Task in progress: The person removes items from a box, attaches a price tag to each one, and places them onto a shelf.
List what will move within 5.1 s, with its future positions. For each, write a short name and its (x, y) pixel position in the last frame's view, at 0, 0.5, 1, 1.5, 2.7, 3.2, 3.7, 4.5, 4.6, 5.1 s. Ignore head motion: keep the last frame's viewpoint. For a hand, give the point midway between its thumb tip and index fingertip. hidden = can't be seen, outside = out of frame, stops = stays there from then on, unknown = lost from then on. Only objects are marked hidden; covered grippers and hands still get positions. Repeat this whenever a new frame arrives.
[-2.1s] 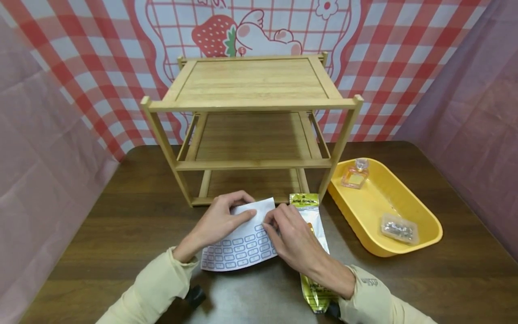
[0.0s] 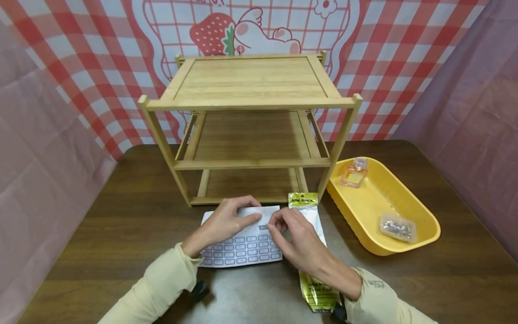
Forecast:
small blue-bordered price tag: (264, 227) (269, 225) (272, 224) (274, 223) (278, 222) (279, 222) (282, 223) (293, 229) (295, 229) (300, 234)
left hand: (267, 214) (266, 214) (262, 218) (260, 222) (270, 216) (279, 222) (282, 222) (295, 227) (296, 228) (300, 232)
right hand: (274, 225) (281, 223) (284, 223) (286, 223) (289, 220) (290, 221) (293, 222) (304, 227) (305, 228) (311, 231)

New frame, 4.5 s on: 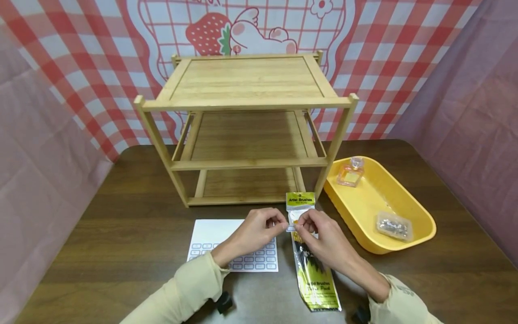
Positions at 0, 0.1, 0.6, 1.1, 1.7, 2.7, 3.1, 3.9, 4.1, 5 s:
small blue-bordered price tag: (291, 229) (292, 229) (297, 233) (301, 241) (304, 245) (308, 252) stops
left hand: (292, 226) (293, 227) (297, 231) (302, 238) (304, 242) (307, 248) stops
right hand: (301, 226) (302, 227) (308, 231) (311, 237) (314, 242) (318, 249) stops

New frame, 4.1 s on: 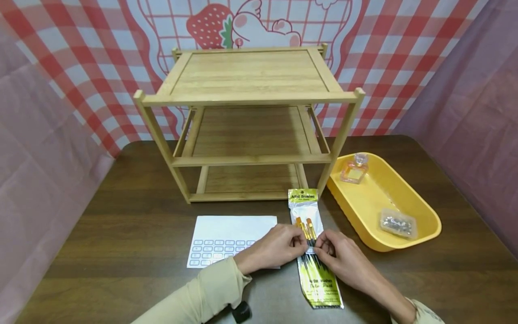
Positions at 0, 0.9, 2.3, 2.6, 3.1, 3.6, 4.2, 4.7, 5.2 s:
yellow pack of artist paintbrushes: (311, 246) (311, 246) (311, 246) (311, 246) (311, 246) (311, 245) (312, 242) (313, 238) (314, 235)
left hand: (309, 247) (309, 249) (300, 233) (299, 232) (297, 230) (296, 231) (299, 226) (302, 219) (308, 219)
right hand: (321, 249) (320, 248) (325, 240) (329, 237) (329, 240) (329, 239) (330, 236) (331, 233) (332, 229)

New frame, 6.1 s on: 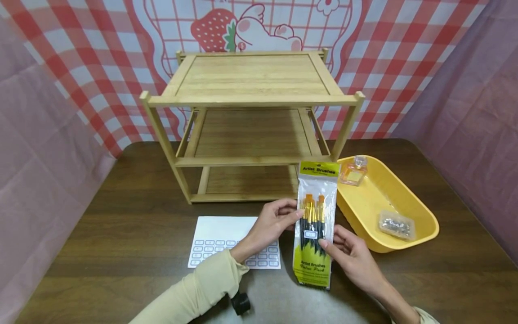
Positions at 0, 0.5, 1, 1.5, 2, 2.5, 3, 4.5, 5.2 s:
small blue-bordered price tag: (311, 234) (312, 232) (314, 227) (318, 220) (322, 210) (324, 199) (323, 185) (324, 149) (322, 141)
yellow pack of artist paintbrushes: (315, 226) (316, 222) (319, 218) (323, 209) (328, 198) (331, 185) (332, 169) (337, 129) (335, 118)
left hand: (307, 210) (305, 209) (295, 208) (280, 203) (259, 195) (232, 184) (208, 174) (169, 160) (174, 153)
right hand: (323, 236) (325, 233) (328, 228) (331, 221) (336, 214) (338, 202) (337, 186) (339, 152) (336, 144)

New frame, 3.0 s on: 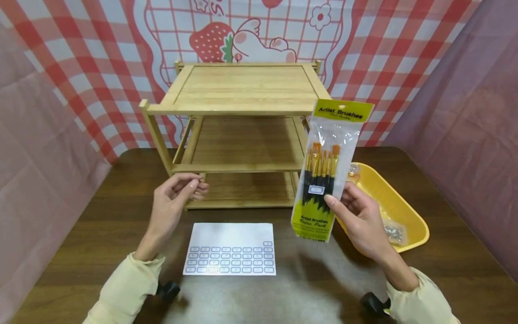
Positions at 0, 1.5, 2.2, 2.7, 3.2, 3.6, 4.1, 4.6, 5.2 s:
small blue-bordered price tag: (316, 190) (317, 155) (315, 147) (315, 138) (313, 125) (310, 111) (305, 96) (295, 80) (283, 63)
yellow pack of artist paintbrushes: (325, 175) (329, 135) (327, 125) (326, 116) (325, 99) (321, 85) (313, 71) (302, 54) (290, 38)
left hand: (204, 180) (166, 165) (171, 159) (177, 160) stops
right hand: (330, 191) (331, 158) (328, 150) (328, 142) (327, 128) (324, 114) (318, 102) (309, 88) (298, 73)

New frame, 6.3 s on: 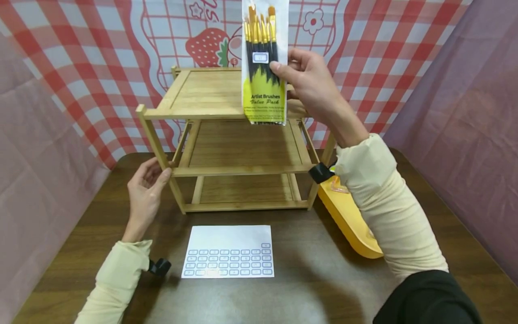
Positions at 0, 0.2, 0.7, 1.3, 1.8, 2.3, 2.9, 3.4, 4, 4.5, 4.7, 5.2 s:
small blue-bordered price tag: (261, 58) (260, 56) (257, 52) (254, 62) (252, 69) (253, 77) (248, 84) stops
yellow pack of artist paintbrushes: (265, 40) (265, 40) (261, 39) (258, 54) (256, 62) (257, 71) (250, 80) stops
right hand: (274, 65) (274, 63) (272, 61) (267, 69) (266, 75) (267, 78) (269, 77) (271, 67) (285, 72) (297, 90) (300, 98) (308, 122)

